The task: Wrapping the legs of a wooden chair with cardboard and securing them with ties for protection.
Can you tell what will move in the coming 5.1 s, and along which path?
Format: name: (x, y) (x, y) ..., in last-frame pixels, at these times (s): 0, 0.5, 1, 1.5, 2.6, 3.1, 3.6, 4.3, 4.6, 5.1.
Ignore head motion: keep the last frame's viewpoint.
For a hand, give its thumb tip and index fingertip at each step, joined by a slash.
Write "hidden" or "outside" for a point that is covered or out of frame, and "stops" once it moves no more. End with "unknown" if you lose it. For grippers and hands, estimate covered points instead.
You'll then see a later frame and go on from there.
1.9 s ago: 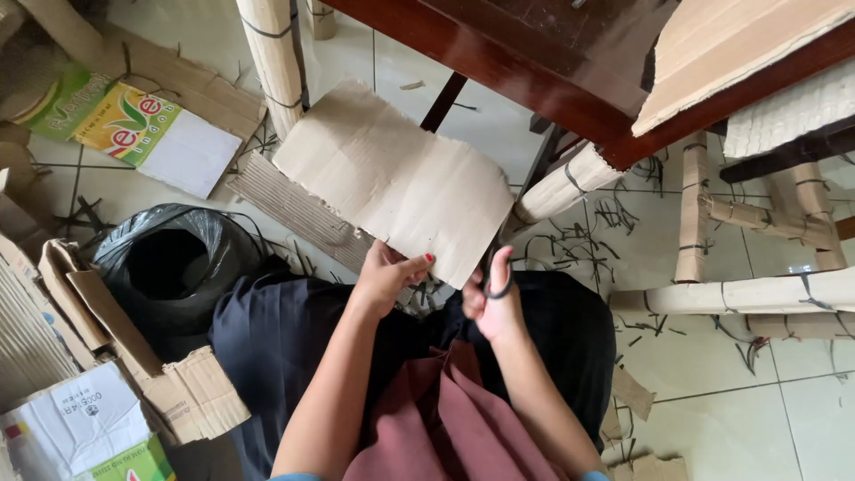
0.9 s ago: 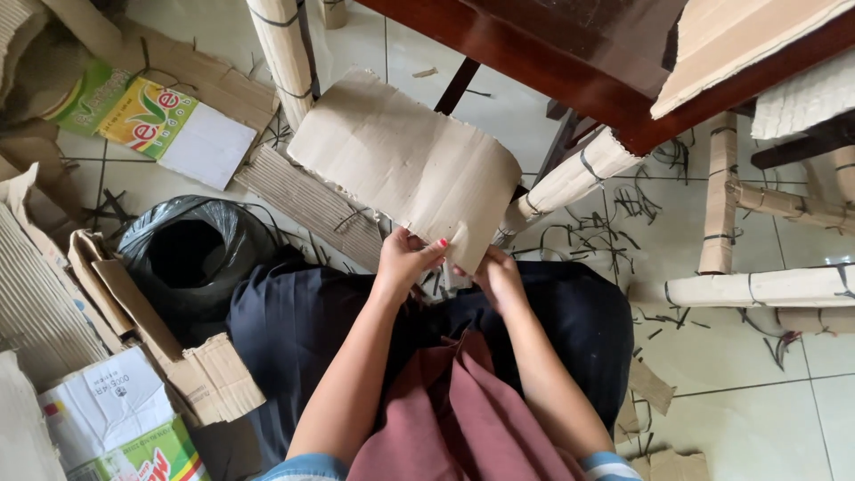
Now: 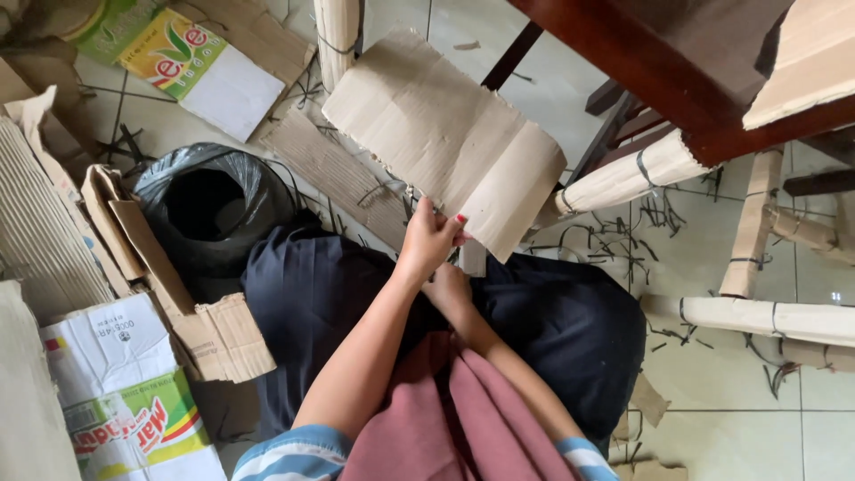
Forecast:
brown cardboard sheet: (444, 138) (488, 159) (490, 164) (483, 157) (487, 153) (489, 160) (496, 175) (493, 181) (489, 190) (481, 220)
black-handled scissors: hidden (565, 339) (519, 305) (522, 298) (511, 295) (510, 280) (509, 271) (512, 262) (513, 267) (510, 271)
left hand: (460, 214)/(444, 212) (452, 214)/(458, 190) (442, 208)/(451, 191) (438, 206)/(447, 189) (448, 221)/(418, 183) (455, 228)/(427, 184) (460, 243)/(436, 194) (466, 254)/(441, 204) (461, 223)/(414, 184) (469, 201)/(430, 173)
right hand: (425, 287)/(431, 279) (571, 398)/(539, 369) (497, 341)/(504, 332) (537, 361)/(527, 335) (502, 324)/(504, 343) (514, 302)/(507, 329) (507, 279)/(493, 326) (512, 263)/(508, 309) (516, 279)/(514, 313) (508, 284)/(503, 316)

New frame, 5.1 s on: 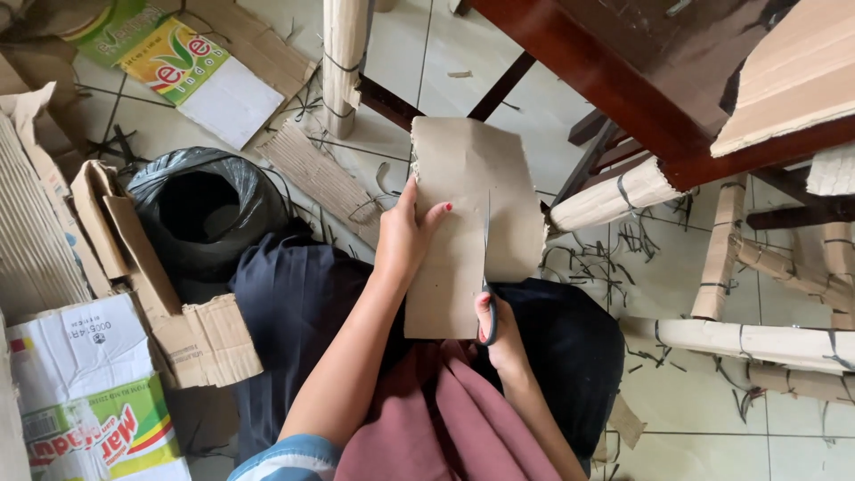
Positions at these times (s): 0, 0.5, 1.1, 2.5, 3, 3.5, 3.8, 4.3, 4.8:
brown cardboard sheet: (461, 224) (474, 230) (487, 228) (463, 256) (373, 294) (344, 230) (388, 211) (428, 144) (430, 136)
black-handled scissors: (485, 278) (497, 268) (505, 257) (528, 207) (412, 246) hidden hidden hidden hidden
left hand: (451, 205)/(415, 177) (463, 220)/(428, 182) (478, 235)/(443, 190) (466, 253)/(440, 216) (363, 310)/(333, 305) (341, 230)/(312, 232) (380, 225)/(366, 208) (421, 165)/(414, 166) (452, 176)/(438, 206)
right hand: (483, 290)/(477, 321) (499, 281)/(488, 314) (498, 269)/(490, 305) (527, 207)/(489, 199) (409, 248)/(385, 262) (377, 236)/(370, 253) (421, 234)/(410, 244) (494, 184)/(502, 158) (461, 208)/(481, 161)

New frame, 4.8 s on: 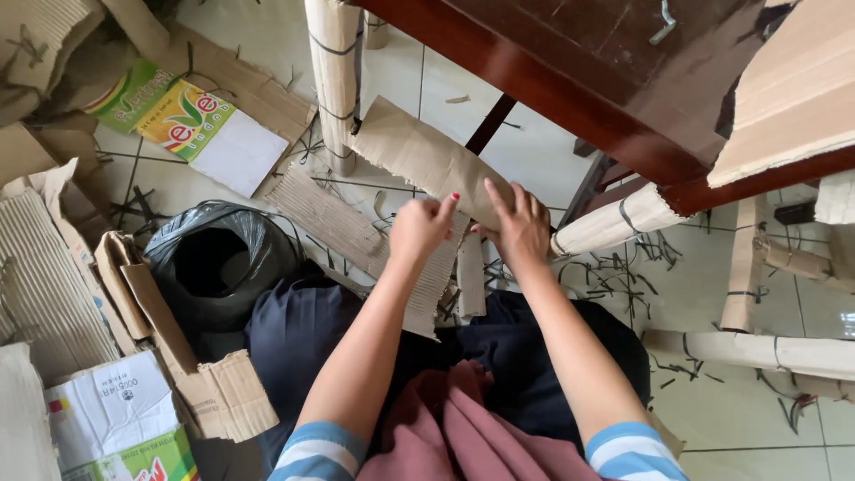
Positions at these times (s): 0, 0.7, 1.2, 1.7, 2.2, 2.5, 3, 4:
brown cardboard sheet: (434, 163) (492, 223) (498, 226) (490, 235) (491, 239) (501, 247) (498, 240) (498, 240)
black plastic tie string: hidden hidden hidden hidden hidden (523, 314) (482, 296) (479, 302)
left hand: (458, 201)/(448, 231) (502, 224)/(510, 197) (493, 255)/(488, 192) (480, 254)/(462, 223) (459, 257)/(466, 228) (465, 267)/(479, 227) (478, 315)/(484, 293) (474, 296)/(464, 295)
right hand: (473, 229)/(488, 181) (546, 253)/(540, 234) (496, 243)/(517, 202) (494, 256)/(530, 242) (498, 267)/(526, 234) (526, 303)/(531, 307) (491, 300)/(488, 298) (483, 319)/(491, 314)

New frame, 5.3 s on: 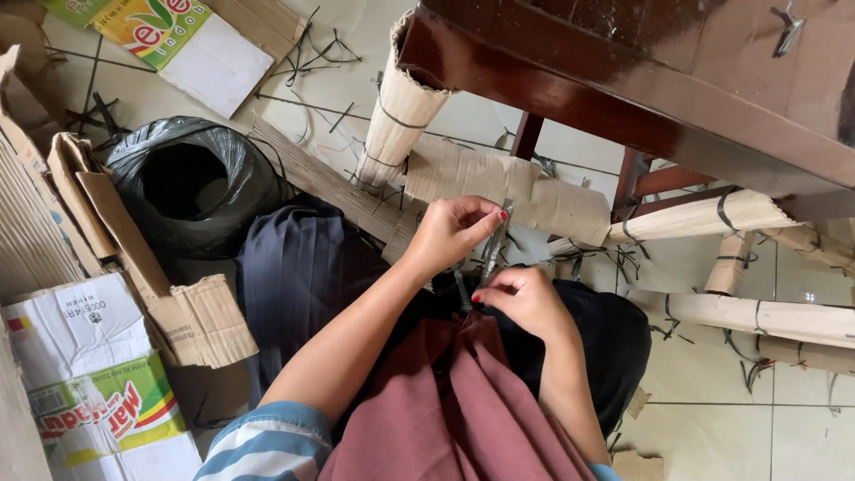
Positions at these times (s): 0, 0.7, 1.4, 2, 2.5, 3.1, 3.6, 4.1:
black plastic tie string: (493, 251) (507, 241) (497, 229) (510, 233) (487, 200) (481, 201) (478, 201) (481, 191)
left hand: (498, 219)/(499, 219) (503, 231)/(502, 224) (480, 193)/(479, 190) (504, 246)/(489, 265) (452, 300)/(441, 295) (474, 257)/(465, 255) (440, 271)/(436, 279) (471, 216)/(457, 208)
right hand: (472, 297)/(483, 299) (515, 224)/(515, 218) (542, 219)/(547, 221) (497, 237)/(499, 243) (478, 163)/(490, 159) (457, 198)/(479, 154) (451, 210)/(480, 173) (449, 208)/(480, 177)

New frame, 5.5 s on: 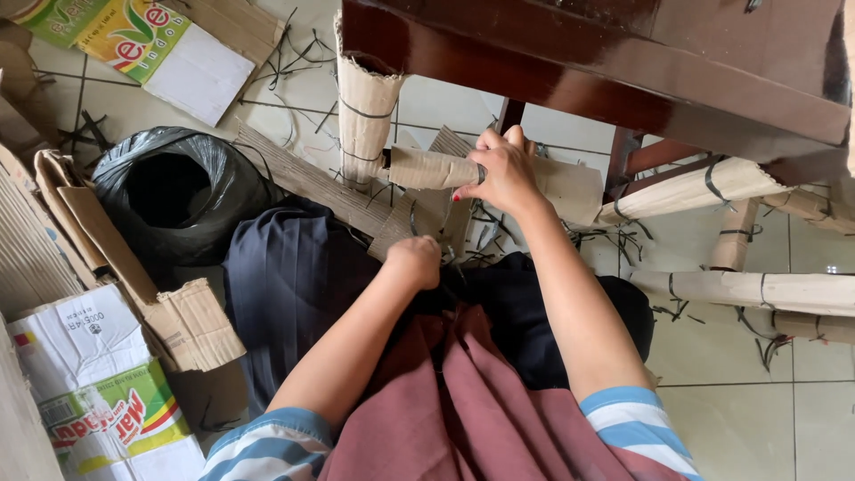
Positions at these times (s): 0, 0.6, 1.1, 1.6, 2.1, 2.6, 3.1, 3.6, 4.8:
left hand: (431, 265)/(423, 253) (448, 217)/(453, 219) (460, 252)/(457, 259) (466, 222)/(467, 225) (474, 179)/(474, 167) (474, 181)/(491, 162) (465, 184)/(460, 125) (496, 198)/(494, 159) (480, 201)/(469, 196)
right hand: (454, 197)/(473, 169) (456, 201)/(472, 162) (456, 187)/(474, 158) (459, 187)/(482, 150) (505, 188)/(484, 164) (491, 185)/(484, 191) (482, 177)/(483, 178) (488, 181)/(492, 169) (486, 177)/(486, 174)

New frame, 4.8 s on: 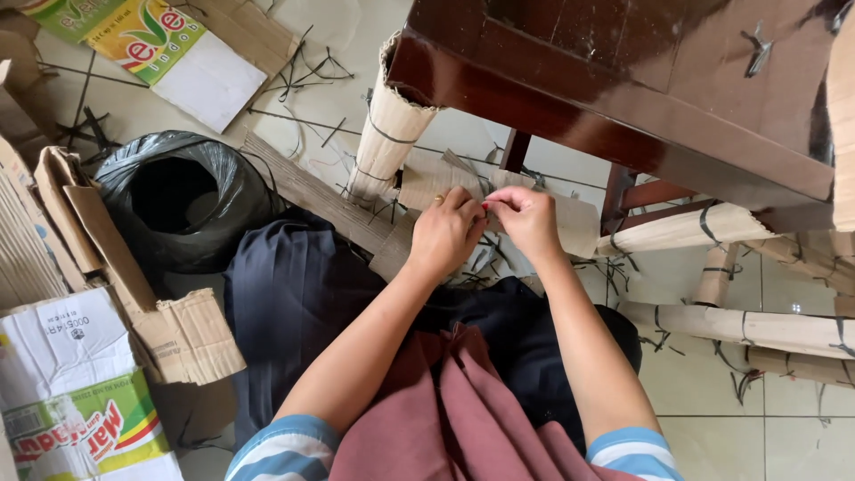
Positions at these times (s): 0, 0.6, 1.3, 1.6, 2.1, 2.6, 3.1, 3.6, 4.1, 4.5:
black plastic tie string: (484, 199) (486, 209) (492, 206) (486, 213) (485, 210) (483, 208) (486, 202) (489, 188) (494, 181) (493, 197)
left hand: (485, 225)/(475, 220) (481, 221)/(474, 216) (490, 224)/(491, 212) (469, 231)/(476, 226) (468, 246)/(475, 256) (470, 257)/(473, 260) (464, 214)/(477, 218) (493, 206)/(489, 206) (478, 194)/(477, 195) (480, 198)/(485, 200)
right hand: (490, 202)/(490, 199) (493, 214)/(487, 220) (496, 205)/(490, 216) (495, 202)/(494, 200) (486, 176)/(501, 181) (482, 166)/(496, 169) (485, 168)/(500, 174) (482, 165)/(498, 171) (507, 176)/(511, 181) (503, 181)/(504, 196)

